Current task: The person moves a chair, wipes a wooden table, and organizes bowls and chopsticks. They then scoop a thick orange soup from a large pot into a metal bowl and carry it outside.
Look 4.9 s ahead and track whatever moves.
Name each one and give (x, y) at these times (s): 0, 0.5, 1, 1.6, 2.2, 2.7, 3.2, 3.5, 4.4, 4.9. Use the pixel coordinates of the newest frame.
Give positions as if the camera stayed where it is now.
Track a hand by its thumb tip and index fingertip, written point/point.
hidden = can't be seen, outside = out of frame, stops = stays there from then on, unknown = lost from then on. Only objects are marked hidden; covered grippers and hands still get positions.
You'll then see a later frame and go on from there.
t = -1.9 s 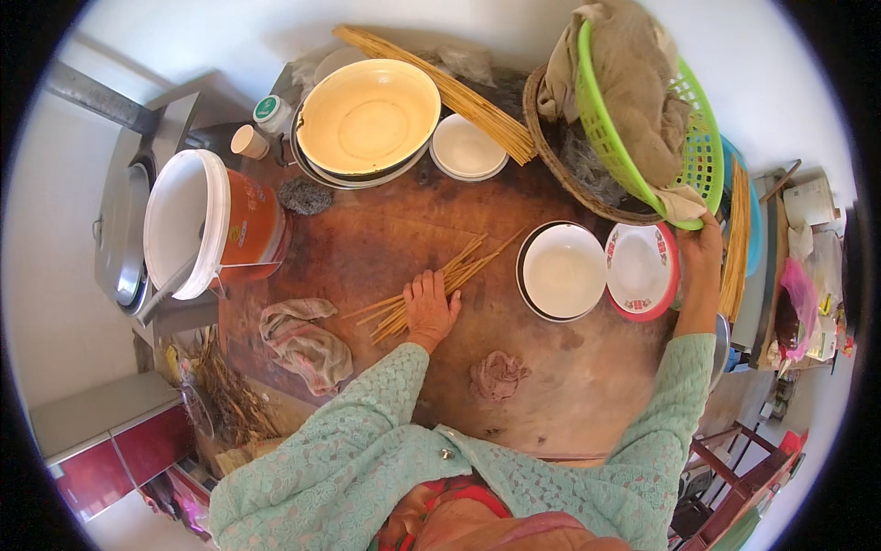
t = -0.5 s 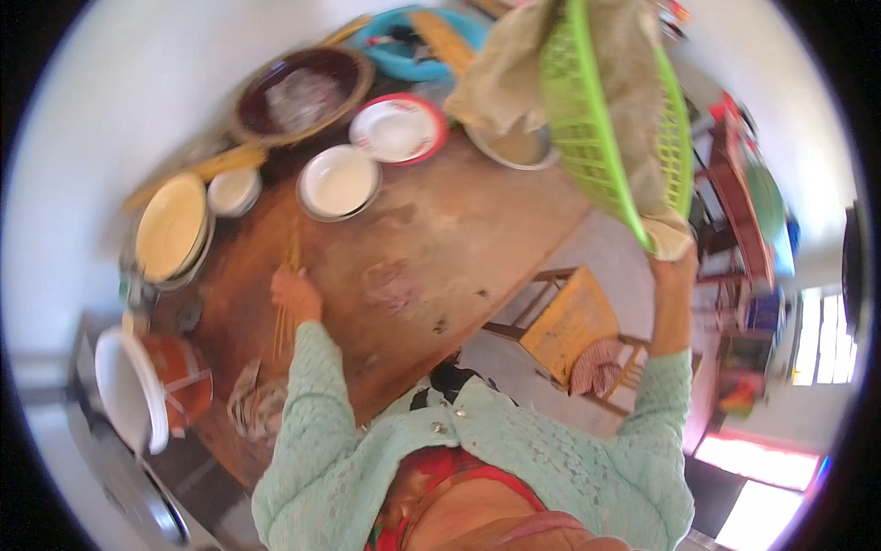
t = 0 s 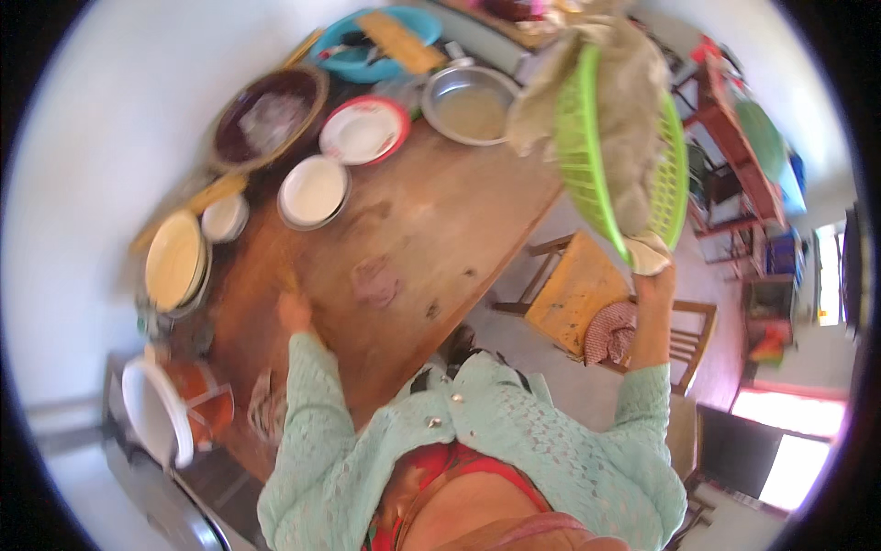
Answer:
green plastic basket with beige cloth: (621, 152) (618, 167) (610, 170) (614, 188) (639, 208) (723, 276) (757, 344) (760, 351) (761, 356) (767, 307)
bunch of wooden chopsticks: (295, 303) (312, 300) (315, 314) (373, 306) (370, 287) (378, 278) (404, 287) (513, 301) (691, 332) (691, 341)
left hand: (308, 295)/(296, 295) (318, 304)/(308, 305) (322, 313)/(311, 316) (381, 290)/(372, 267) (379, 289)/(365, 271) (381, 283)/(369, 263) (413, 295)/(404, 281) (510, 314)/(504, 304) (694, 333)/(694, 327) (692, 342)/(694, 331)
right hand: (657, 242)/(648, 230) (650, 255)/(643, 245) (645, 260)/(637, 249) (633, 282)/(629, 272) (654, 297)/(645, 285) (722, 358)/(721, 344) (751, 395)/(753, 384) (750, 402)/(751, 392) (745, 397)/(744, 389) (760, 349)/(757, 341)

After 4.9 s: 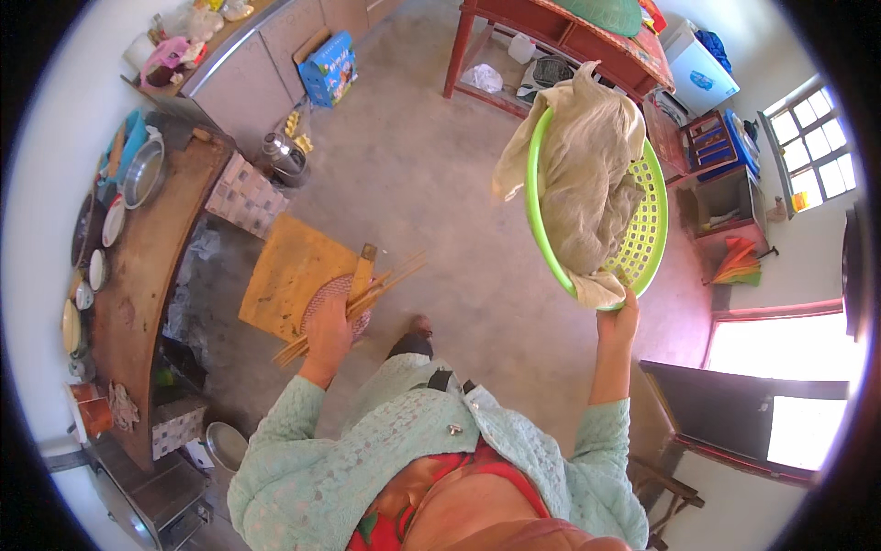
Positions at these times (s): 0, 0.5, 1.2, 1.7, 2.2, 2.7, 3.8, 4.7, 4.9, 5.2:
green plastic basket with beige cloth: (596, 200) (577, 110) outside outside outside outside stops
bunch of wooden chopsticks: (344, 314) (349, 257) (403, 122) (368, 80) (359, 30) outside (386, 6) outside outside outside
left hand: (358, 313)/(347, 297) (359, 275)/(357, 263) (391, 156)/(391, 146) (373, 115)/(369, 105) (364, 63)/(356, 61) (377, 1)/(379, 6) (363, 22)/(368, 27) (287, 22)/(297, 20) (285, 26)/(289, 30) (259, 29)/(252, 28)
right hand: (623, 286)/(618, 271) (624, 187)/(619, 179) (592, 28)/(584, 24) outside outside outside (408, 21)/(390, 4) outside outside outside

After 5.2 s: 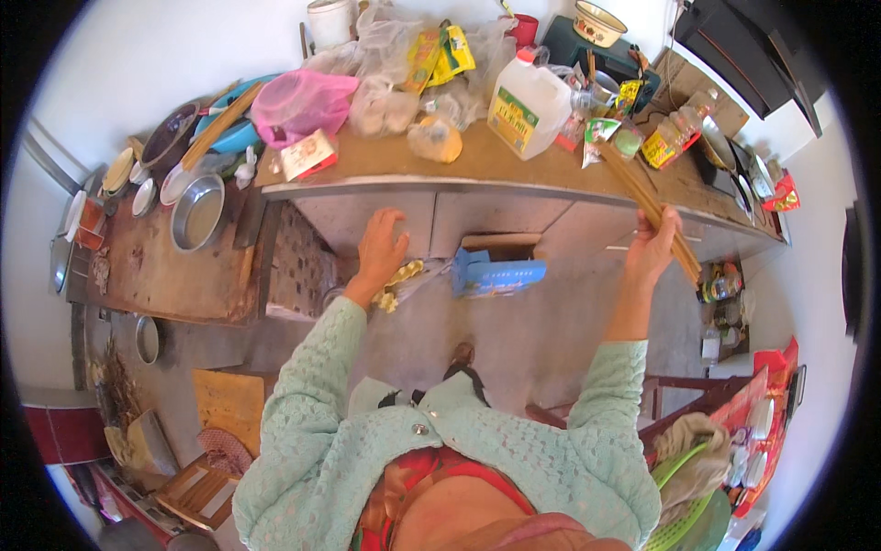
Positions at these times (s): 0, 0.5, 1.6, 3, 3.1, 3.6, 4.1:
bunch of wooden chopsticks: (650, 209) (649, 80) (562, 59) hidden hidden hidden hidden
steel basin: (198, 212) (198, 212) (198, 212) (200, 218) (195, 229) (187, 288) (193, 383)
left hand: (406, 236)/(402, 219) (419, 202)/(415, 170) (400, 237)/(391, 209) (276, 299)/(244, 321) (276, 299)/(244, 322) (275, 298)/(249, 313) (235, 424)/(235, 403)
right hand: (673, 210)/(666, 208) (653, 75)/(652, 76) (516, 164)/(517, 142) (227, 227)/(229, 227) (225, 234)/(227, 233) (227, 271)/(227, 270) (233, 354)/(228, 348)

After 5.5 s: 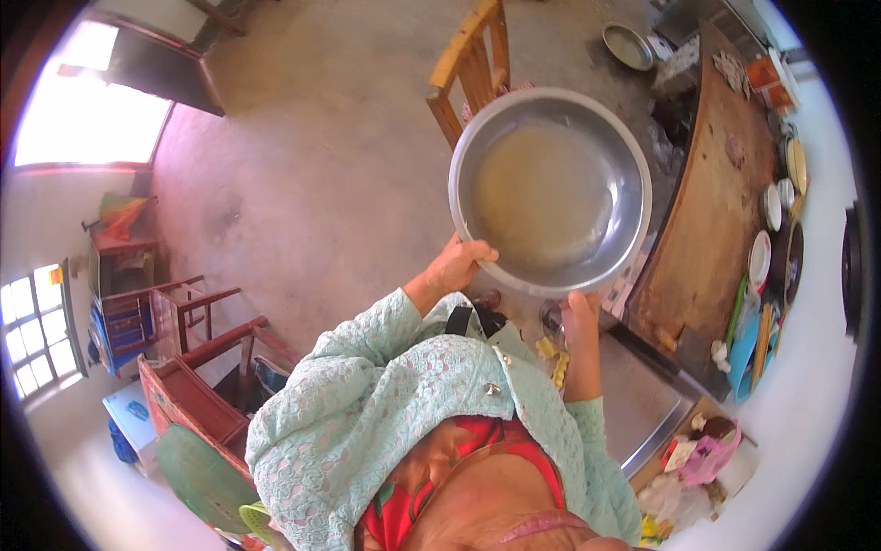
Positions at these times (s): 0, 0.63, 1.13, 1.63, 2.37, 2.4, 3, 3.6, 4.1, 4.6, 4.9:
steel basin: (549, 191) (330, 188) (231, 130) (256, 40) outside outside outside outside outside outside (647, 2)
left hand: (491, 251)/(500, 225) (358, 254)/(357, 231) (279, 187)/(278, 180) (256, 109)/(264, 101) (329, 4)/(342, 2) outside outside outside outside outside outside
right hand: (575, 293)/(574, 265) (497, 107)/(511, 81) (476, 94)/(512, 68) (447, 108)/(488, 82) outside outside outside outside outside (618, 22)/(624, 32) (622, 28)/(625, 36)

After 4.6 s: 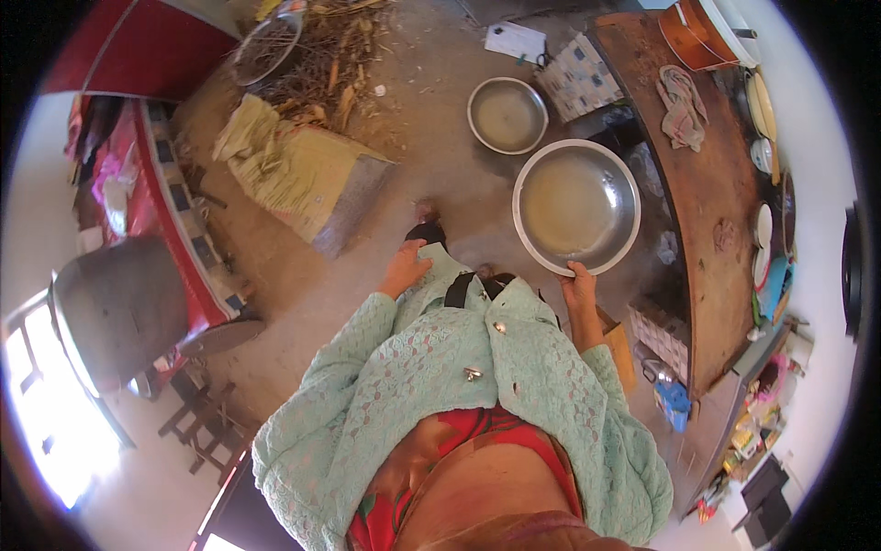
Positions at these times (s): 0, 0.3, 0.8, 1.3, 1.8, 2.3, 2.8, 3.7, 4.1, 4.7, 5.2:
steel basin: (577, 207) (564, 175) (547, 141) (562, 118) (551, 87) (546, 94) (543, 107) (523, 119) (530, 124) (531, 109) (526, 81)
left hand: (427, 261)/(421, 242) (421, 259)/(412, 238) (417, 280)/(411, 267) (420, 281)/(412, 271) (421, 283)/(413, 271) (429, 285)/(414, 273) (440, 289)/(413, 261) (442, 301)/(409, 278) (439, 302)/(407, 277) (440, 304)/(407, 278) (435, 283)/(408, 261)
right hand: (568, 263)/(574, 253) (559, 231)/(563, 224) (547, 183)/(552, 180) (565, 158)/(591, 159) (562, 139)/(584, 112) (557, 138)/(583, 118) (556, 147)/(580, 132) (531, 148)/(548, 141) (531, 160)/(534, 156) (540, 145)/(563, 132) (554, 123)/(555, 93)

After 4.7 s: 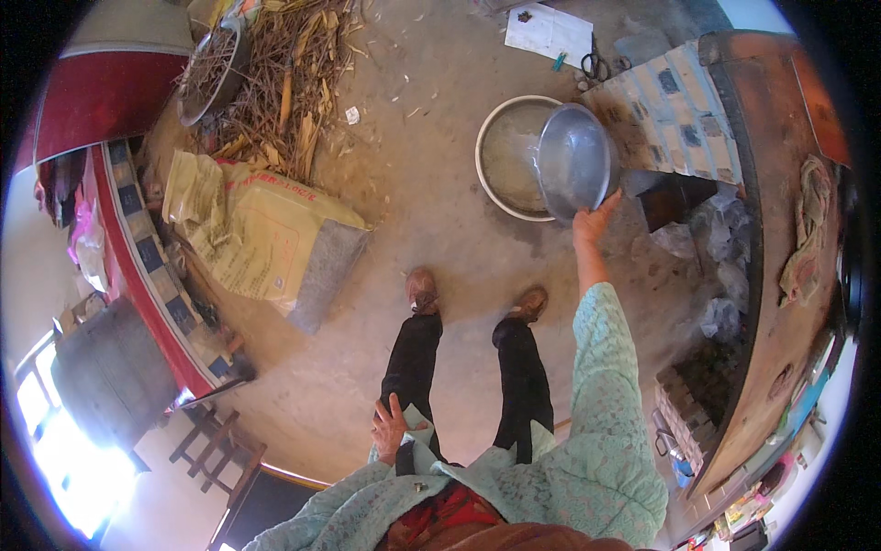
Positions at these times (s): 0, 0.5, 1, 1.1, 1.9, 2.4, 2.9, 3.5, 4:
steel basin: (575, 163) (580, 147) (697, 300) (754, 332) hidden hidden hidden hidden hidden
grey and pink rag: (807, 231) (807, 231) (807, 231) (807, 231) (807, 231) (807, 231) (800, 212) (763, 147) (755, 146)
left hand: (427, 427)/(388, 395) (420, 409)/(387, 380) (400, 368)/(386, 351) (393, 355)/(381, 341) (446, 364)/(432, 348) (427, 358)/(416, 344) (427, 365)/(417, 351) (402, 366)/(397, 355) (380, 387)/(375, 377)
right hand: (584, 207)/(619, 191) (613, 206)/(625, 157) (647, 347)/(648, 316) (677, 372)/(676, 339) (811, 271)/(808, 258) (822, 268)/(805, 254) (760, 171)/(785, 167) (716, 166)/(733, 125) (709, 150)/(727, 117)

